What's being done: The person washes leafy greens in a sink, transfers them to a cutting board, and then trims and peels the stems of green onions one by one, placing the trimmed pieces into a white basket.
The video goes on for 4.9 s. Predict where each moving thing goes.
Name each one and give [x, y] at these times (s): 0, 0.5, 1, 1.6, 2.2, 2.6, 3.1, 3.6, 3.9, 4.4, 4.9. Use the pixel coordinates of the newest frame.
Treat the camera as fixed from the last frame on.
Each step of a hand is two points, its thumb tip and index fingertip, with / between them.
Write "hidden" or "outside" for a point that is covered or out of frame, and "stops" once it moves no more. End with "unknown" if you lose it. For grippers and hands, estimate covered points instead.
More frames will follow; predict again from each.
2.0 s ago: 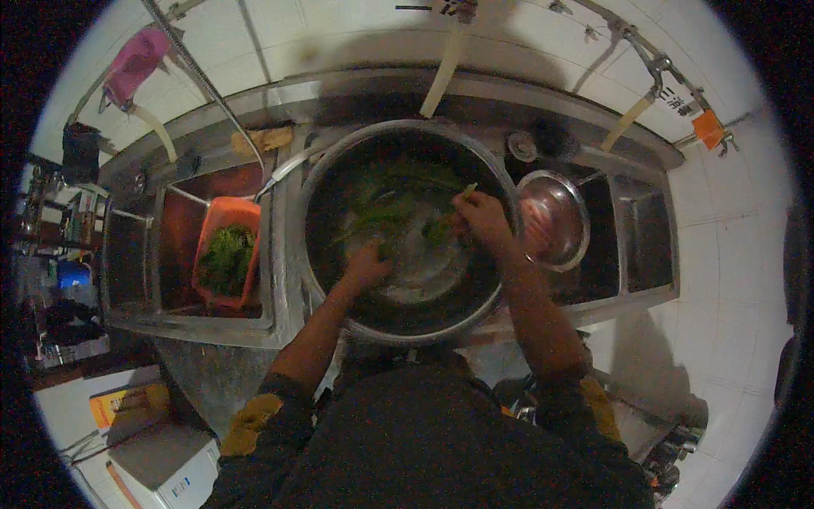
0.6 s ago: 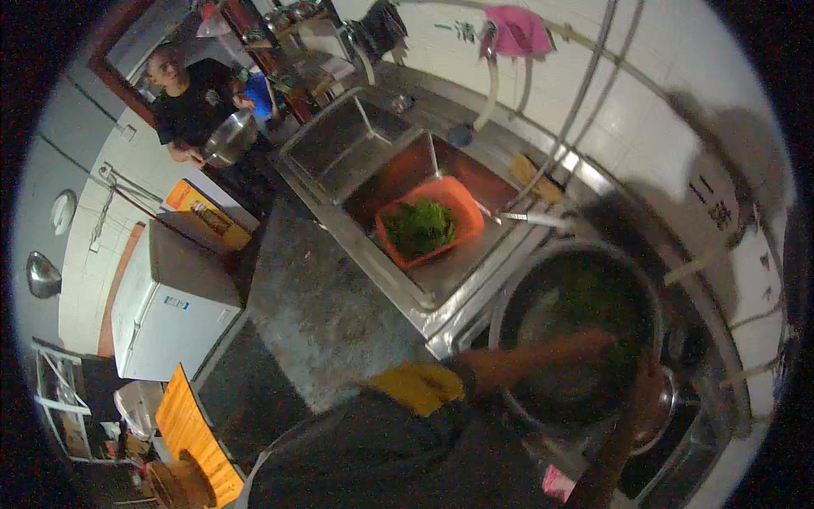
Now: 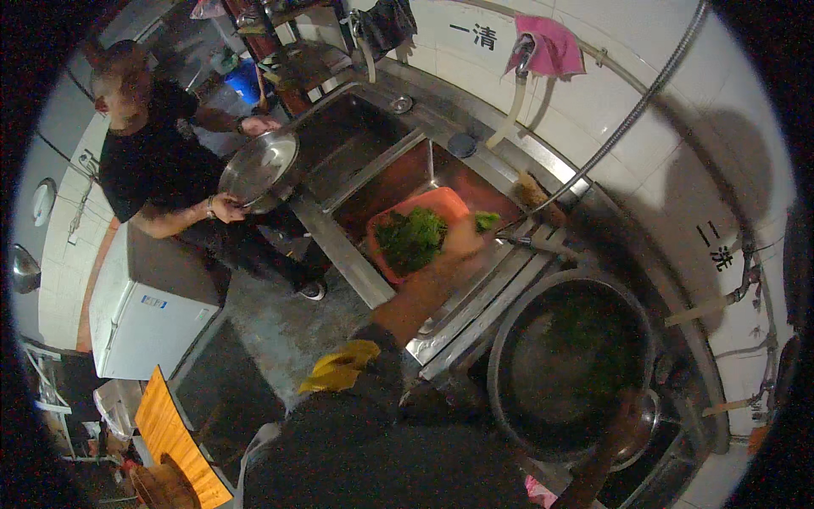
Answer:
bunch of leafy greens: [473, 232] [424, 223] [424, 223] hidden hidden hidden hidden hidden hidden hidden hidden
bunch of leafy greens: hidden hidden [536, 371] [553, 355] [568, 355] [568, 343] [567, 339] [542, 329] [527, 344] [552, 315] [575, 334]
green leaf with stem: hidden hidden hidden hidden hidden hidden hidden hidden [583, 358] [602, 367] hidden
left hand: [493, 229]/[484, 215] [551, 320]/[557, 299] [538, 372]/[536, 375] [571, 342]/[568, 344] [595, 317]/[600, 323] [587, 326]/[590, 336] [558, 348]/[561, 337] [543, 318]/[545, 316] [530, 340]/[528, 327] [553, 319]/[547, 320] [589, 333]/[584, 323]
right hand: [618, 406]/[624, 392] [604, 377]/[622, 369] [551, 359]/[557, 354] [571, 342]/[566, 335] [567, 367]/[553, 364] [553, 365]/[542, 368] [572, 365]/[569, 356] [554, 334]/[561, 338] [561, 355]/[569, 357] [608, 373]/[606, 367] [571, 376]/[565, 367]

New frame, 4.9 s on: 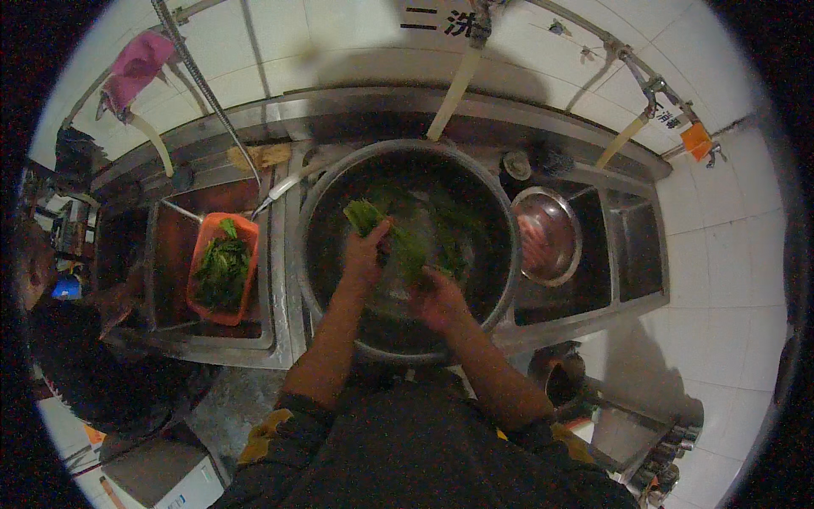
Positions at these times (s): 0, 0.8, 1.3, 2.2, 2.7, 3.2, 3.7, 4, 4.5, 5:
bunch of leafy greens: [388, 237] [397, 280] [389, 251] [394, 246] [382, 247] [363, 247] [363, 257] [377, 257] [363, 232] [378, 255]
green leaf with stem: hidden hidden hidden hidden hidden hidden hidden [448, 237] [437, 211] hidden
left hand: [394, 226]/[384, 221] [401, 261]/[395, 254] [391, 235]/[389, 232] [392, 221]/[402, 221] [390, 231]/[396, 238] [371, 251]/[370, 253] [378, 259]/[375, 250] [387, 268]/[378, 256] [386, 230]/[381, 225] [381, 242]/[381, 237]
right hand: [427, 270]/[415, 266] [401, 240]/[404, 238] [400, 269]/[403, 262] [407, 259]/[396, 263] [395, 291]/[394, 285] [402, 298]/[397, 289] [422, 242]/[430, 232] [424, 217]/[433, 208] [449, 192]/[449, 196] [408, 252]/[409, 236]

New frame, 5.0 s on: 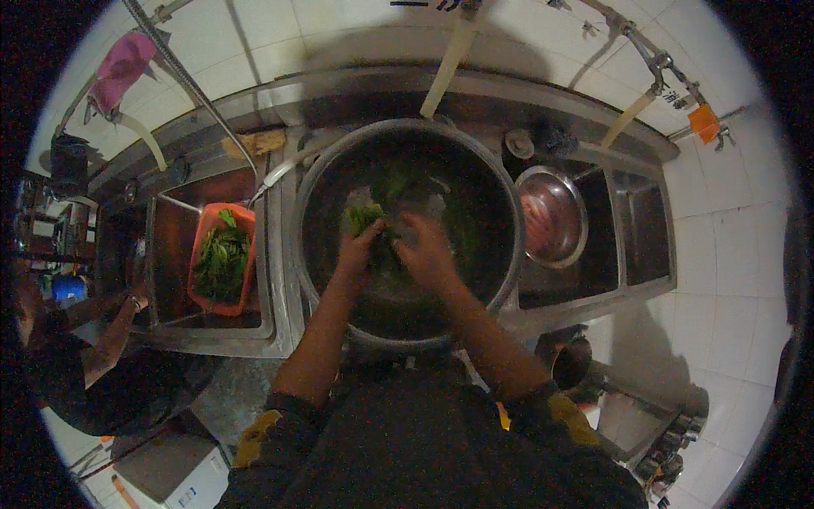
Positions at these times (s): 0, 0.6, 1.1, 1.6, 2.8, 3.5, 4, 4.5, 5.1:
bunch of leafy greens: [376, 239] [393, 255] [396, 255] [425, 244] [425, 231] [385, 222] [384, 227] [389, 235] [387, 212]
left hand: [379, 226]/[379, 220] [400, 233]/[395, 234] [406, 246]/[397, 234] [438, 250]/[429, 235] [426, 237]/[419, 230] [394, 199]/[391, 195] [383, 200]/[386, 196] [388, 225]/[377, 219] [384, 179]/[402, 186]
right hand: [407, 235]/[408, 219] [402, 242]/[407, 238] [402, 244]/[405, 222] [438, 221]/[436, 215] [448, 234]/[449, 222] [407, 244]/[404, 235] [409, 251]/[401, 249] [395, 263]/[393, 256] [406, 224]/[393, 224]

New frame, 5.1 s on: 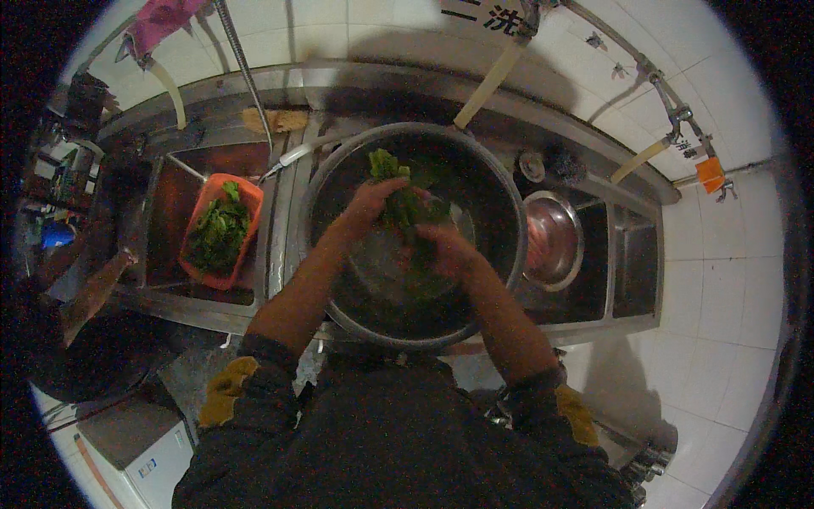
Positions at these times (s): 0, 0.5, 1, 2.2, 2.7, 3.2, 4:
bunch of leafy greens: [403, 210] [406, 209] [420, 226] [370, 212] [220, 231] [217, 233] hidden
bunch of leafy greens: [458, 246] [458, 246] [458, 246] [458, 246] [458, 246] [419, 267] [412, 243]
left hand: [403, 178]/[418, 188] [419, 196]/[427, 205] [432, 235]/[431, 227] [386, 213]/[378, 199] [209, 199]/[200, 194] [398, 280]/[402, 246] [398, 229]/[391, 225]
right hand: [417, 225]/[403, 223] [420, 252]/[415, 236] [425, 285]/[417, 261] [489, 260]/[492, 249] [477, 275]/[485, 267] [437, 253]/[438, 249] [418, 243]/[425, 237]

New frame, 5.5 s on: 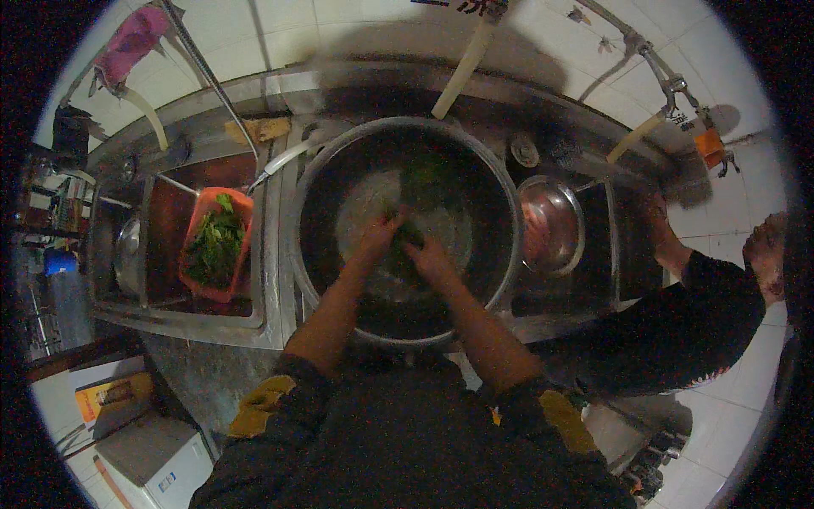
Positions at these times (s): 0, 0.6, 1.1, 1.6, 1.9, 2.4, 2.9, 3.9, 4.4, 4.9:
bunch of leafy greens: [406, 242] [401, 223] [400, 228] [392, 237] [426, 238] [416, 227] [210, 231] [217, 243] hidden hidden
bunch of leafy greens: [429, 182] [429, 182] [429, 182] [429, 182] [429, 182] [429, 182] [429, 182] [423, 221] [407, 247] [402, 246]
left hand: [401, 216]/[395, 209] [382, 195]/[394, 193] [395, 183]/[408, 187] [402, 211]/[410, 215] [434, 247]/[441, 236] [418, 211]/[427, 210] [203, 207]/[192, 200] [411, 235]/[410, 211] [395, 270]/[397, 260] [398, 229]/[400, 231]
right hand: [404, 247]/[409, 244] [406, 240]/[401, 228] [393, 242]/[388, 228] [383, 268]/[380, 253] [431, 282]/[416, 267] [423, 234]/[420, 215] [474, 240]/[482, 231] [445, 243]/[440, 220] [419, 237]/[421, 234] [411, 234]/[412, 234]

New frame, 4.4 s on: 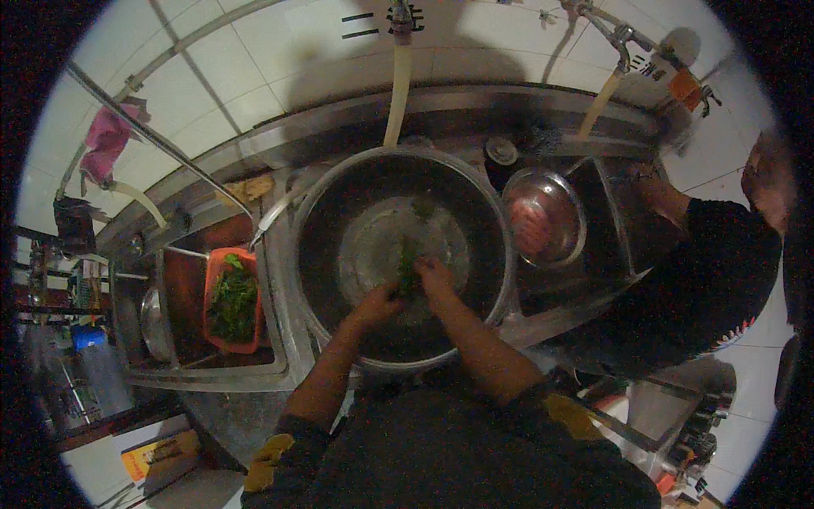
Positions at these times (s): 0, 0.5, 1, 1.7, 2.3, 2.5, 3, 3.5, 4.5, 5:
bunch of leafy greens: [407, 271] [401, 272] [396, 272] [394, 285] [397, 283] [392, 277] [391, 267] [386, 271] [387, 272] [381, 264]
left hand: [401, 296]/[401, 285] [393, 256]/[396, 258] [391, 250]/[396, 245] [383, 246]/[390, 251] [391, 263]/[391, 259] [389, 255]/[395, 248] [375, 246]/[383, 242] [365, 234]/[374, 232] [390, 250]/[391, 254] [379, 251]/[378, 248]
right hand: [416, 259]/[420, 255] [409, 258]/[411, 257] [397, 279]/[401, 264] [397, 291]/[399, 277] [400, 278]/[405, 274] [398, 267]/[400, 263] [400, 266]/[404, 254] [393, 276]/[394, 266] [402, 306]/[405, 299] [388, 251]/[390, 243]

